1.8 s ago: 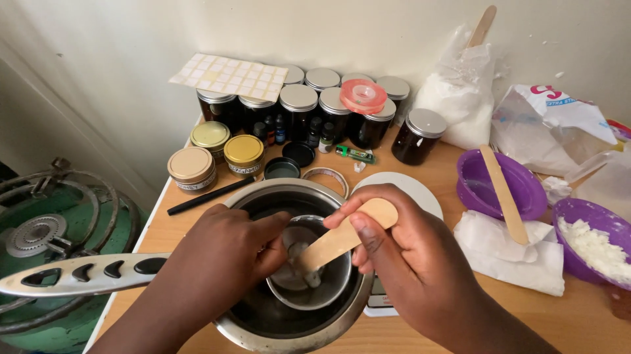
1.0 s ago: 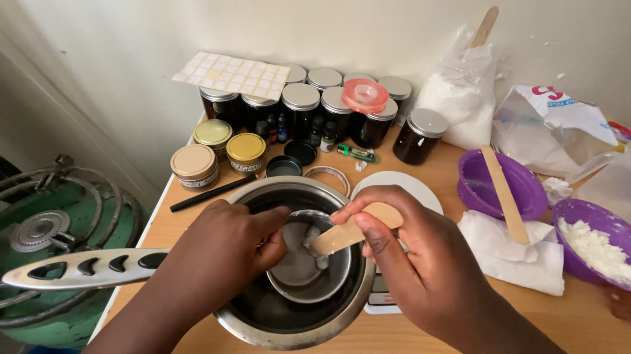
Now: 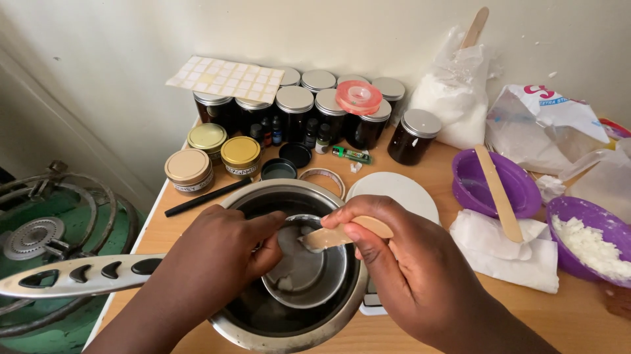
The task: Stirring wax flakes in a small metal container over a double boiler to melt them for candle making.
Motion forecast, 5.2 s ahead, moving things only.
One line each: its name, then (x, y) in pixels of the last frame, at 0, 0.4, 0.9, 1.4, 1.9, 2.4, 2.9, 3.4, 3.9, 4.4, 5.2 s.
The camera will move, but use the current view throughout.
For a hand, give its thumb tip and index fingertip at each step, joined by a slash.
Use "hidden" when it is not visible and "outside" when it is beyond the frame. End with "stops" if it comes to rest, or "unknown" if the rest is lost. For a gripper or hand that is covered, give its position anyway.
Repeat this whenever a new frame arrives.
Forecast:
wooden stirring stick: (343, 234) (340, 237) (336, 256) (344, 238) (347, 234) (331, 249) (343, 232) (351, 229) (341, 238) (345, 242) (332, 247)
left hand: (270, 240)/(278, 235) (273, 242)/(283, 230) (268, 237)/(275, 226) (268, 235)/(269, 236) (266, 235)/(272, 232) (265, 236)/(265, 238) (270, 238)/(282, 225) (271, 239)/(270, 241) (267, 238)/(277, 228) (268, 237)/(281, 223) (269, 239)/(278, 228)
right hand: (358, 229)/(333, 224) (365, 245)/(323, 228) (346, 250)/(324, 241) (368, 246)/(345, 227) (359, 233)/(336, 223) (348, 234)/(331, 232) (355, 234)/(328, 219) (362, 221)/(342, 219) (355, 227)/(335, 226) (367, 233)/(347, 221) (344, 235)/(328, 232)

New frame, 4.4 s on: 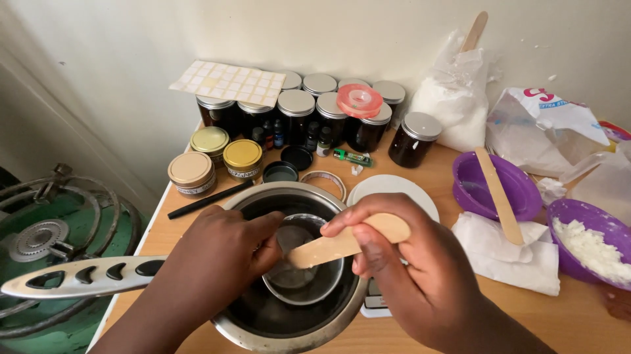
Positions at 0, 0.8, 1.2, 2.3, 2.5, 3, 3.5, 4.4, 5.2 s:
wooden stirring stick: (345, 243) (332, 249) (339, 234) (344, 231) (331, 239) (344, 235) (368, 212) (449, 176) (392, 193)
left hand: (270, 238)/(283, 225) (271, 240)/(279, 230) (273, 243)/(286, 227) (274, 241)/(280, 236) (278, 245)/(275, 244) (271, 238)/(278, 227) (269, 240)/(258, 254) (262, 235)/(279, 222) (261, 233)/(281, 219)
right hand: (366, 234)/(347, 223) (345, 237)/(329, 234) (354, 232)/(332, 222) (353, 224)/(338, 225) (349, 230)/(331, 222) (360, 222)/(347, 213) (398, 186)/(390, 181) (506, 136)/(499, 135) (430, 172)/(424, 171)

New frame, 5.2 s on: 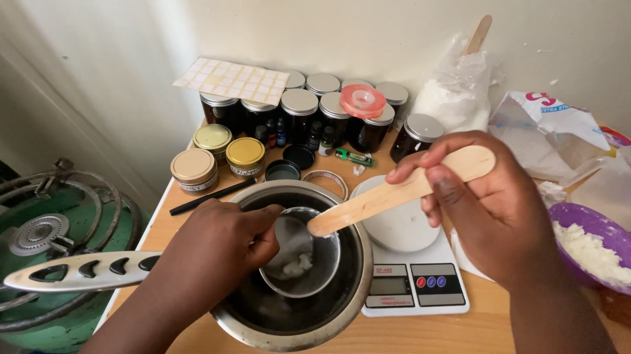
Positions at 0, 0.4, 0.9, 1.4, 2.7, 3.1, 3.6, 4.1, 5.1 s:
wooden stirring stick: (397, 193) (436, 192) (392, 198) (463, 178) (419, 239) (412, 222) (390, 221) (348, 238) (349, 229)
left hand: (264, 231)/(284, 217) (266, 237)/(263, 247) (269, 240)/(266, 251) (268, 242)/(260, 250) (264, 231)/(256, 245) (267, 233)/(264, 245) (269, 230)/(272, 235) (272, 232)/(256, 247) (270, 229)/(256, 245)
right hand: (436, 172)/(430, 171) (479, 167)/(473, 167) (431, 173)/(428, 168) (518, 151)/(519, 141) (450, 215)/(448, 214) (442, 201)/(447, 194) (427, 206)/(417, 200) (370, 230)/(344, 234) (359, 237)/(362, 239)

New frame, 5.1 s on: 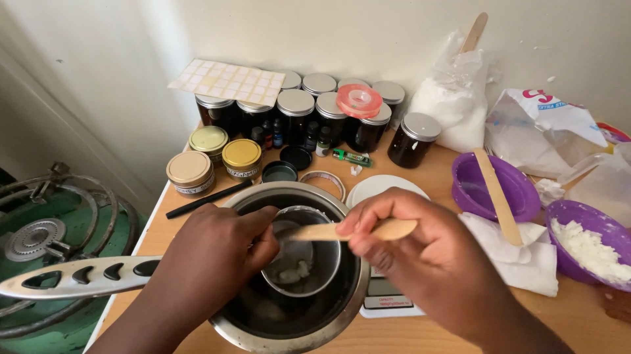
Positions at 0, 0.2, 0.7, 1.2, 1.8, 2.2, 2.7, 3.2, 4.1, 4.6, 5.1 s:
wooden stirring stick: (345, 232) (329, 256) (329, 252) (346, 243) (330, 250) (333, 254) (353, 233) (350, 229) (329, 263) (352, 238) (343, 250)
left hand: (267, 232)/(252, 248) (265, 235)/(271, 235) (273, 235)/(278, 230) (274, 239)/(282, 228) (272, 239)/(259, 251) (269, 238)/(263, 247) (275, 234)/(260, 249) (271, 235)/(263, 245) (267, 237)/(259, 247) (270, 235)/(261, 246) (268, 237)/(268, 239)
right hand: (355, 240)/(358, 242) (348, 246)/(341, 235) (347, 247)/(324, 233) (360, 226)/(351, 224) (345, 241)/(334, 237) (344, 245)/(331, 241) (367, 225)/(362, 220) (375, 231)/(362, 221) (342, 256)/(322, 253) (364, 228)/(347, 227) (354, 238)/(340, 234)

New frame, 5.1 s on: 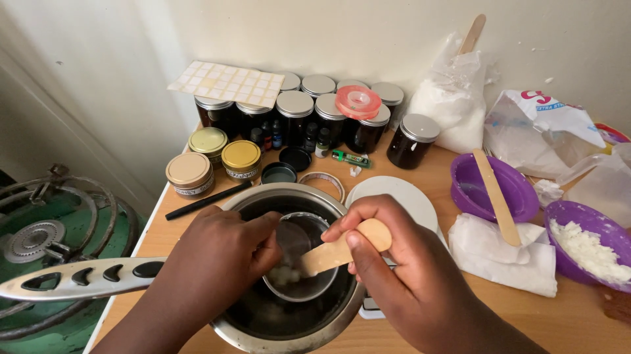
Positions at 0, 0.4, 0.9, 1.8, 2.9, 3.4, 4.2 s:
wooden stirring stick: (342, 250) (323, 232) (331, 233) (353, 235) (355, 214) (336, 231) (339, 218)
left hand: (267, 237)/(267, 239) (266, 233)/(266, 239) (265, 237)/(267, 245) (262, 236)/(258, 248) (270, 237)/(283, 218) (272, 240)/(282, 221) (269, 239)/(282, 223)
right hand: (352, 238)/(339, 235) (326, 212)/(316, 203) (326, 215)/(315, 207) (366, 230)/(360, 203) (370, 203)/(357, 203) (349, 225)/(332, 216) (353, 217)/(337, 205)

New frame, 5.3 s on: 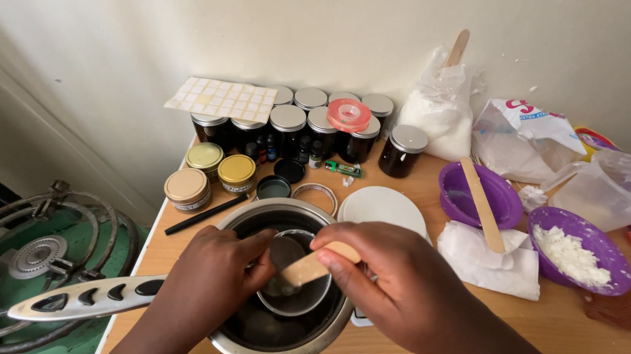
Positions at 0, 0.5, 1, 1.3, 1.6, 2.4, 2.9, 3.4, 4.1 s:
wooden stirring stick: (317, 265) (315, 250) (326, 259) (318, 270) (324, 250) (322, 263) (320, 245) (326, 255) (330, 249)
left hand: (267, 256)/(276, 237) (265, 254)/(277, 237) (262, 255)/(274, 241) (261, 254)/(272, 237) (263, 251)/(273, 239) (254, 251)/(246, 261) (256, 253)/(250, 262) (255, 252)/(252, 258) (256, 252)/(257, 256)
right hand: (325, 260)/(315, 246) (328, 258)/(313, 248) (331, 248)/(336, 256) (322, 261)/(319, 259) (333, 246)/(328, 243) (325, 250)/(326, 255) (329, 251)/(318, 244) (326, 256)/(325, 262) (335, 243)/(330, 244)

